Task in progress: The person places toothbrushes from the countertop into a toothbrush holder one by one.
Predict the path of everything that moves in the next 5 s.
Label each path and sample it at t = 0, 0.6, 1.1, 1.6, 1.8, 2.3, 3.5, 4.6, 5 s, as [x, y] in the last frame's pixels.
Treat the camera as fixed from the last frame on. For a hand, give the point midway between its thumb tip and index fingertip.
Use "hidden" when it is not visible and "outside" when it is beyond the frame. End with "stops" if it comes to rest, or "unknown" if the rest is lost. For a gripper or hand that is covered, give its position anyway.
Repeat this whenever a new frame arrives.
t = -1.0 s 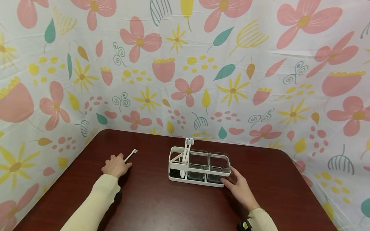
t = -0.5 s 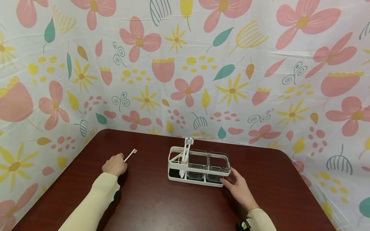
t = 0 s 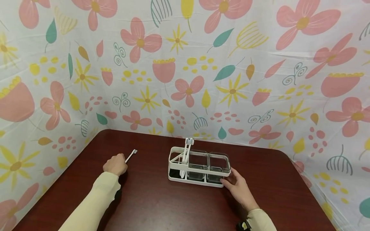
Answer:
white toothbrush: [125, 162] [125, 163] [126, 161] [129, 157] [130, 156] [133, 149] [137, 139] [151, 134] [157, 134]
left hand: [129, 165] [129, 167] [132, 161] [135, 155] [136, 154] [139, 147] [144, 138] [158, 133] [162, 132]

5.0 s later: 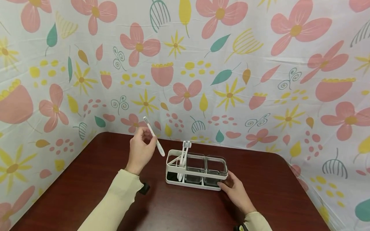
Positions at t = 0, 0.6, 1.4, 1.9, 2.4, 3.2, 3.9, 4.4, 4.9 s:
white toothbrush: [154, 137] [165, 139] [173, 145] [177, 152] [179, 157] [179, 160] stops
left hand: [160, 135] [170, 136] [179, 141] [183, 145] [186, 149] [186, 154] stops

